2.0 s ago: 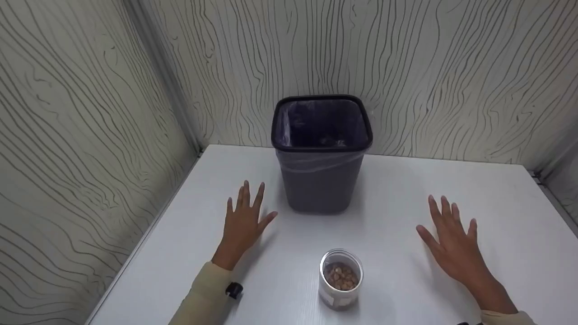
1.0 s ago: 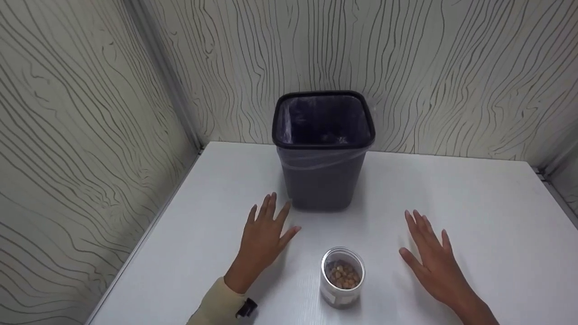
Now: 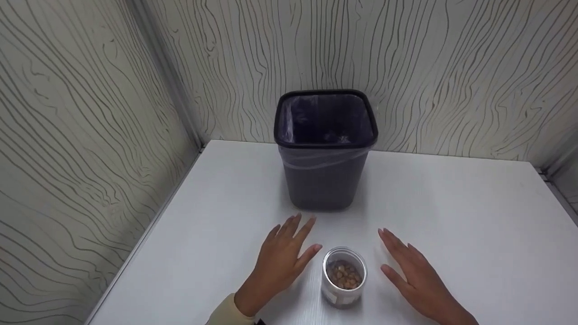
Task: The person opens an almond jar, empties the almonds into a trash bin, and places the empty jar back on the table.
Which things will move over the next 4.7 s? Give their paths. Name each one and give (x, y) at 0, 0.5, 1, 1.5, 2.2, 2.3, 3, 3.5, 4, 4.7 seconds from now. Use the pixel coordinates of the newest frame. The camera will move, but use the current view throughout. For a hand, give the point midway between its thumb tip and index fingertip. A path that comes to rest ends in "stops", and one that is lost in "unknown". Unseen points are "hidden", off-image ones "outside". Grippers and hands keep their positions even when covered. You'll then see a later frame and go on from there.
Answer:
clear almond jar with label: (343, 279) (343, 279) (343, 279) (343, 279) (343, 279) (343, 279) (344, 278) (345, 278) (346, 274) (349, 265)
clear plastic jar lid: (344, 268) (344, 268) (344, 268) (344, 268) (344, 268) (344, 268) (345, 269) (346, 269) (345, 266) (345, 254)
left hand: (324, 239) (329, 243) (333, 248) (340, 255) (352, 267) (353, 269) (356, 278) (355, 278) (355, 273) (354, 262)
right hand: (386, 255) (380, 259) (375, 265) (372, 270) (367, 279) (366, 280) (362, 283) (361, 285) (361, 281) (363, 269)

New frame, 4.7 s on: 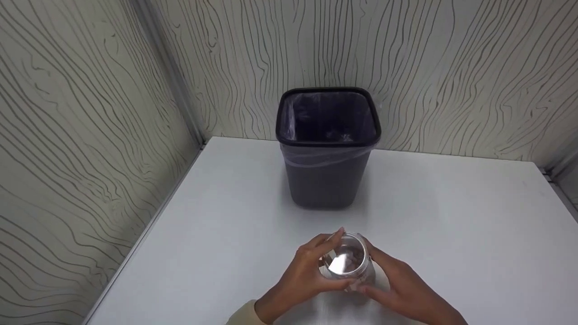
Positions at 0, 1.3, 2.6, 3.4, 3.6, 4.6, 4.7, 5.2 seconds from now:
clear almond jar with label: (350, 265) (355, 252) (354, 233) stops
clear plastic jar lid: (346, 254) (341, 237) (338, 217) stops
left hand: (355, 261) (350, 244) (347, 222) stops
right hand: (363, 268) (367, 257) (368, 240) (366, 243) (362, 247) (357, 250) stops

